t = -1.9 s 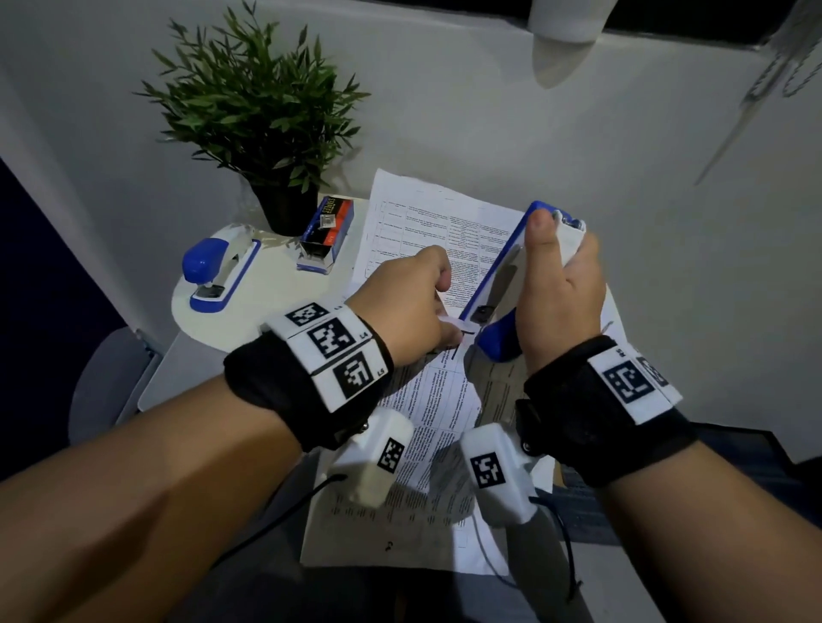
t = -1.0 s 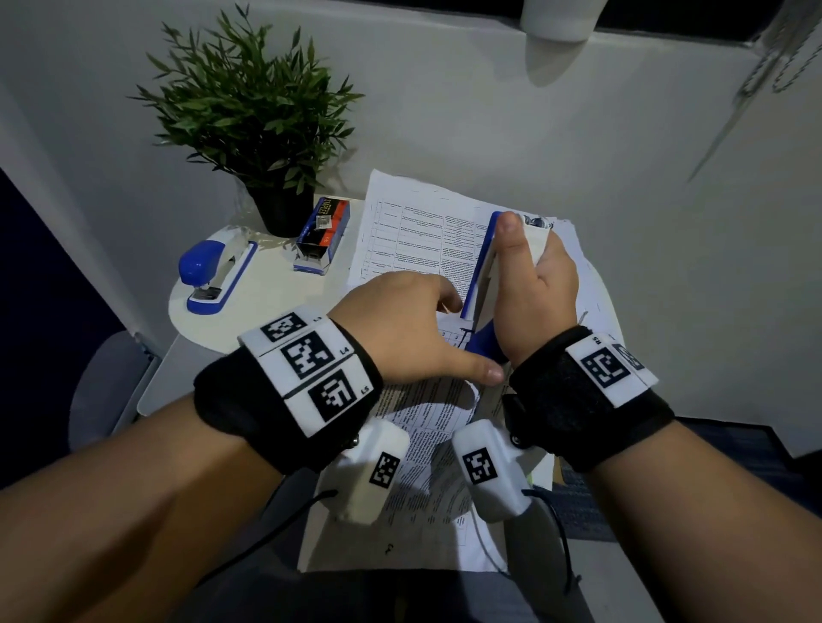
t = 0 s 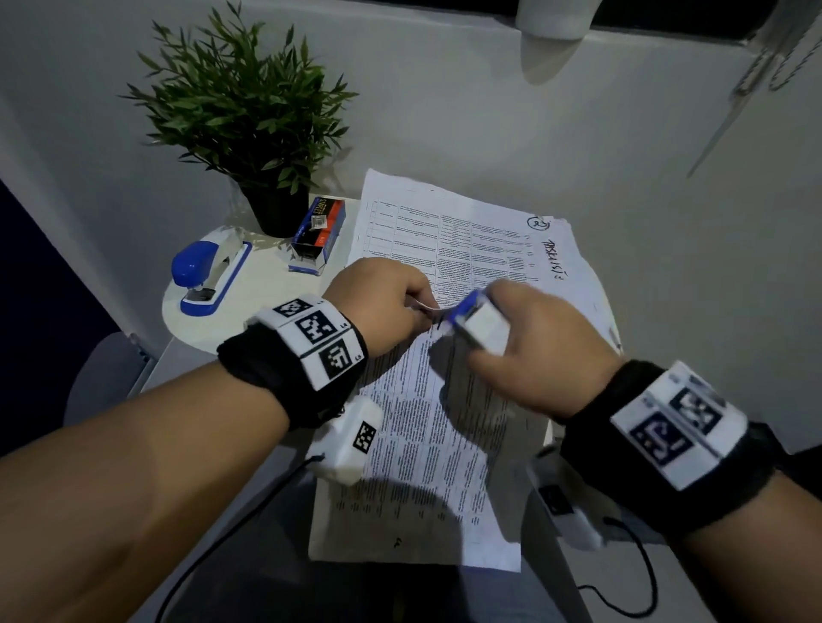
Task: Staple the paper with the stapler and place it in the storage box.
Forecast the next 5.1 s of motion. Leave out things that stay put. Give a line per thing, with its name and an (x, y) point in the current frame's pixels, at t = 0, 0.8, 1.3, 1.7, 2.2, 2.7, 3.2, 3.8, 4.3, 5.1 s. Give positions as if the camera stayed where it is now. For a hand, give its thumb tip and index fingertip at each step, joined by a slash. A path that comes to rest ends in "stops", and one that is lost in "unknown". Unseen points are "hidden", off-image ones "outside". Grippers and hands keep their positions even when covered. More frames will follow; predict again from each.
large blue and white stapler: (483, 324) (451, 444) (560, 276) (484, 274) (501, 262) (499, 253) (543, 250) (431, 426) (433, 427) hidden
printed paper marked "IT": (424, 430) (409, 461) (421, 435) (426, 413) (423, 425) (424, 429) (432, 424) (405, 467) (402, 466) hidden
left hand: (432, 317)/(433, 310) (371, 400)/(418, 386) (388, 333)/(385, 315) (456, 307)/(447, 298) (499, 330)/(469, 301) (508, 329)/(472, 312) (419, 319)/(431, 293) (387, 369)/(400, 373) (375, 355)/(406, 342) unknown
right hand: (458, 342)/(476, 316) (485, 477)/(476, 439) (540, 227)/(544, 226) (491, 189)/(497, 208) (529, 172)/(497, 222) (523, 162)/(489, 225) (519, 180)/(533, 198) (400, 449)/(420, 358) (401, 451)/(424, 350) unknown

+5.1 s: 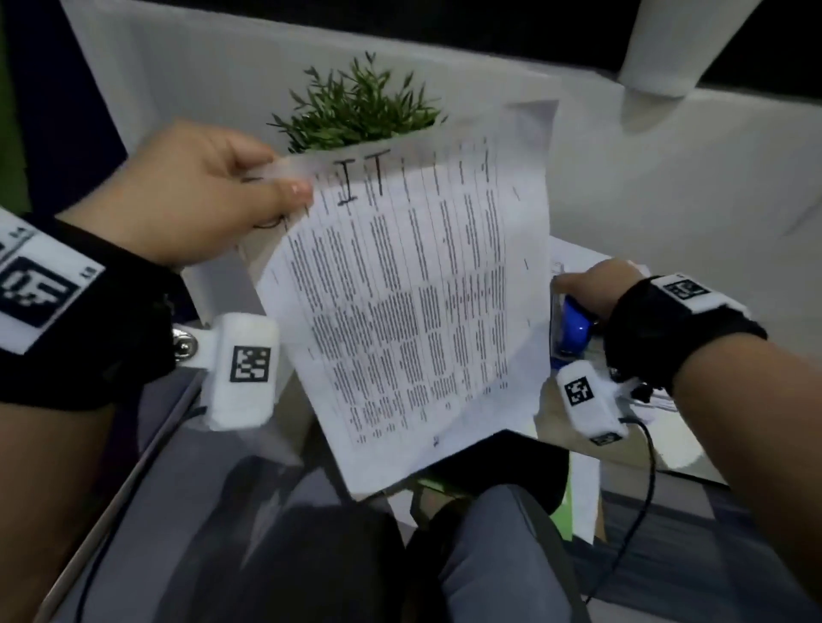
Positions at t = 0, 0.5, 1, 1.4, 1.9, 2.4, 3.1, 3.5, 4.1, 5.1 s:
printed paper marked "IT": hidden hidden hidden (205, 310) (234, 343) (234, 337) (242, 347) (232, 355) (245, 364) hidden

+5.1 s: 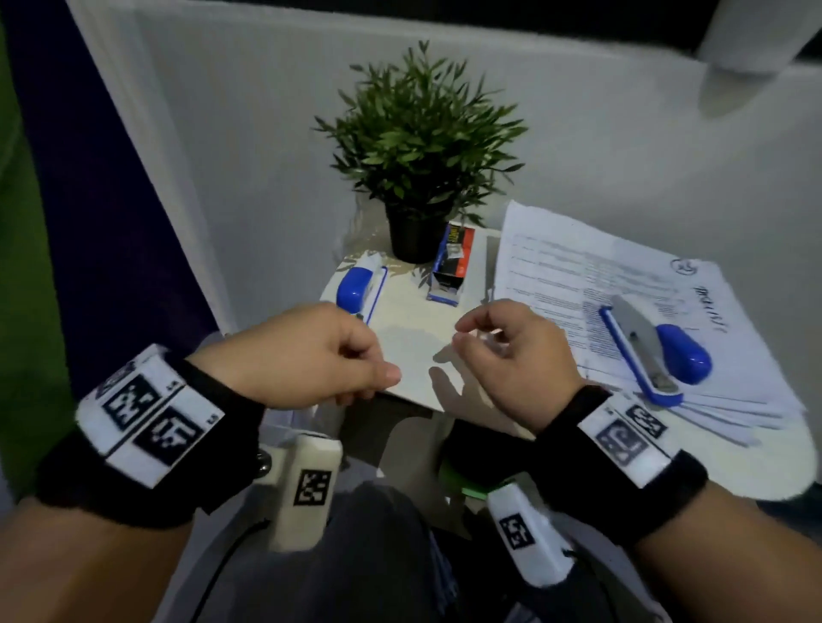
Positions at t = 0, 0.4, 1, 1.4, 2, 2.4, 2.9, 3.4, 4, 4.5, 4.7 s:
large blue and white stapler: (652, 351) (614, 336) (608, 328) (716, 329) (806, 362) (776, 384) (741, 389) (766, 391) (667, 336) (723, 382) (714, 379)
printed paper marked "Tasklist": (604, 295) (604, 295) (620, 281) (604, 316) (573, 357) (567, 359) (577, 394) (610, 383) (558, 457) (556, 405) (569, 412)
left hand: (402, 374)/(383, 393) (553, 299)/(503, 292) (570, 265)/(559, 258) (557, 281)/(579, 272) (486, 333)/(511, 313) (483, 341)/(502, 325) (495, 361)/(508, 340) (515, 355)/(529, 353) (621, 380)/(604, 334) (521, 331)/(528, 300) (535, 344)/(542, 305)
right hand: (454, 335)/(453, 330) (631, 358)/(661, 349) (651, 341)/(670, 353) (782, 321)/(781, 340) outside outside (761, 370)/(745, 368) (791, 363)/(776, 367) (681, 337)/(708, 334) (730, 359)/(733, 359) (728, 373)/(741, 374)

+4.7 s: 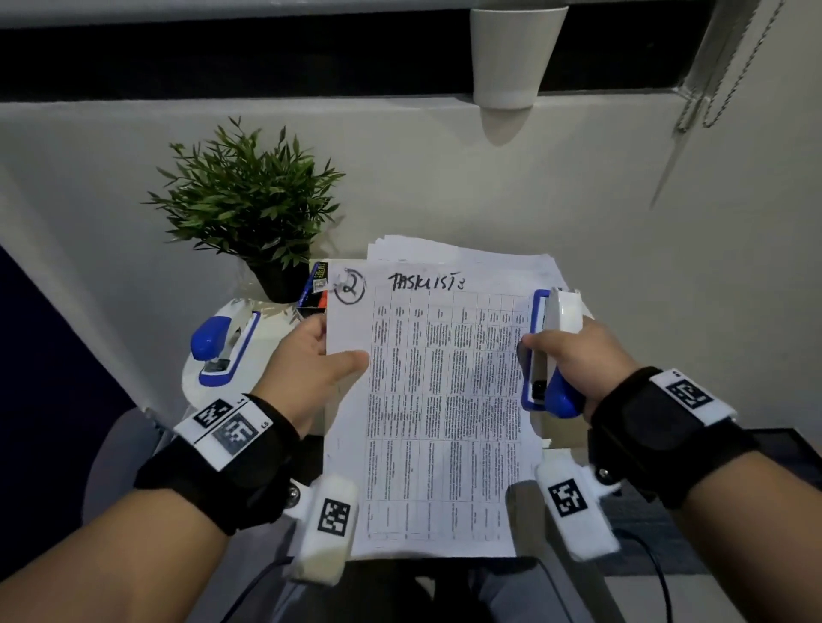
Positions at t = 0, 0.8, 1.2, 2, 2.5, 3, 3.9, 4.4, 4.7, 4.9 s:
large blue and white stapler: (552, 353) (510, 247) (480, 273) (479, 282) (507, 276) (481, 337) (453, 433) (502, 263) (473, 305) (476, 305)
printed paper marked "Tasklist": (430, 409) (476, 457) (448, 461) (454, 470) (452, 457) (463, 452) (465, 491) (467, 455) (457, 462) (461, 463)
left hand: (365, 354)/(363, 319) (459, 356)/(449, 347) (457, 335)/(442, 337) (502, 357)/(461, 321) (446, 363)/(445, 326) (422, 348)/(421, 327) (377, 379)/(396, 373) (436, 355)/(434, 361) (443, 350)/(443, 363) (459, 352)/(455, 359)
right hand: (525, 345)/(529, 344) (492, 202)/(494, 227) (469, 213)/(474, 245) (504, 205)/(477, 277) (531, 198)/(496, 248) (450, 340)/(461, 329) (451, 447)/(439, 400) (483, 219)/(498, 253) (446, 267)/(450, 277) (454, 249)/(470, 295)

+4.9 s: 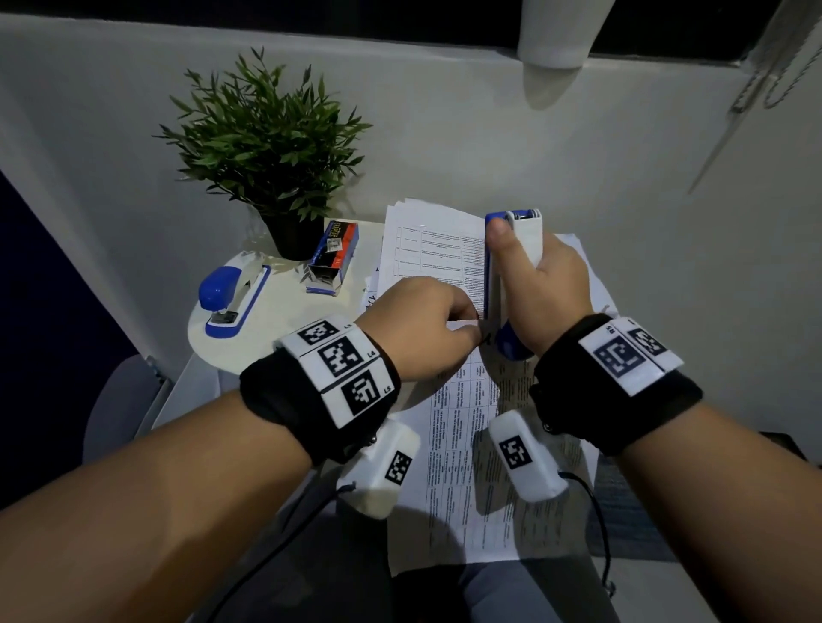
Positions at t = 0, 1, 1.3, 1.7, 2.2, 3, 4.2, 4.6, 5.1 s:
large blue and white stapler: (506, 276) (585, 249) (496, 322) (492, 384) (512, 368) (514, 423) (540, 305) (565, 310) (549, 308)
printed paper marked "Tasklist": (473, 437) (467, 433) (459, 439) (463, 468) (462, 467) (462, 492) (472, 486) (483, 490) (474, 491)
left hand: (481, 324)/(476, 332) (453, 342)/(451, 324) (457, 313)/(453, 301) (433, 354)/(428, 350) (395, 359)/(382, 349) (407, 405)/(424, 412) (501, 354)/(495, 355) (533, 356)/(513, 366) (573, 400)/(526, 345)
right hand: (490, 212)/(500, 265) (544, 223)/(560, 228) (470, 335)/(486, 314) (470, 403)/(494, 374) (494, 384)/(507, 369) (510, 448)/(503, 402) (506, 279)/(525, 285) (560, 261)/(556, 295) (559, 240)/(546, 288)

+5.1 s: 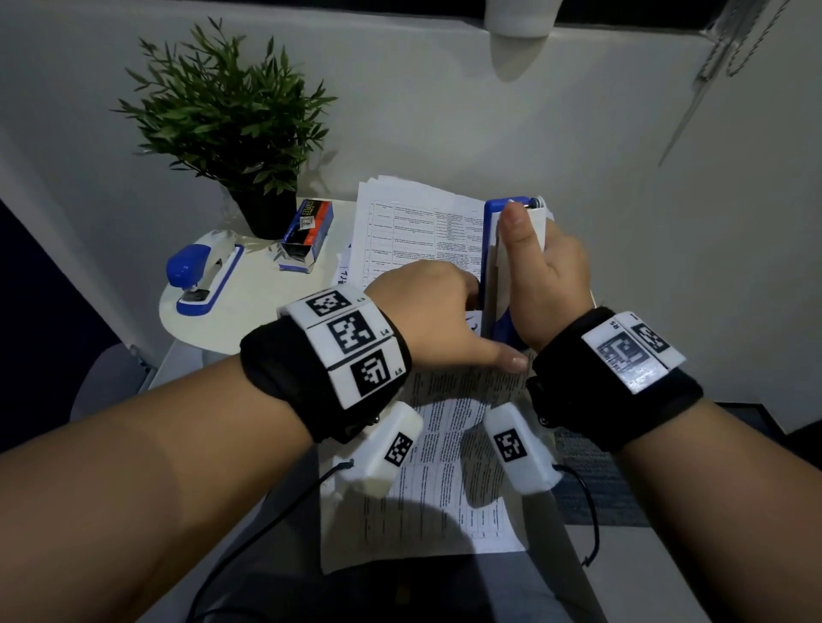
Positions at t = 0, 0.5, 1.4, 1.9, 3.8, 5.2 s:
large blue and white stapler: (503, 270) (521, 263) (491, 419) (487, 446) (236, 396) (243, 402)
printed paper marked "Tasklist": (437, 450) (426, 442) (418, 449) (416, 455) outside (165, 380)
left hand: (528, 358)/(489, 311) (482, 341)/(471, 314) (441, 364)/(448, 357) (417, 403)/(426, 398) outside (115, 363)/(114, 364)
right hand: (508, 201)/(502, 251) (546, 194)/(521, 233) (494, 454)/(496, 413) (515, 482)/(503, 438) (201, 419)/(239, 365) (216, 421)/(258, 391)

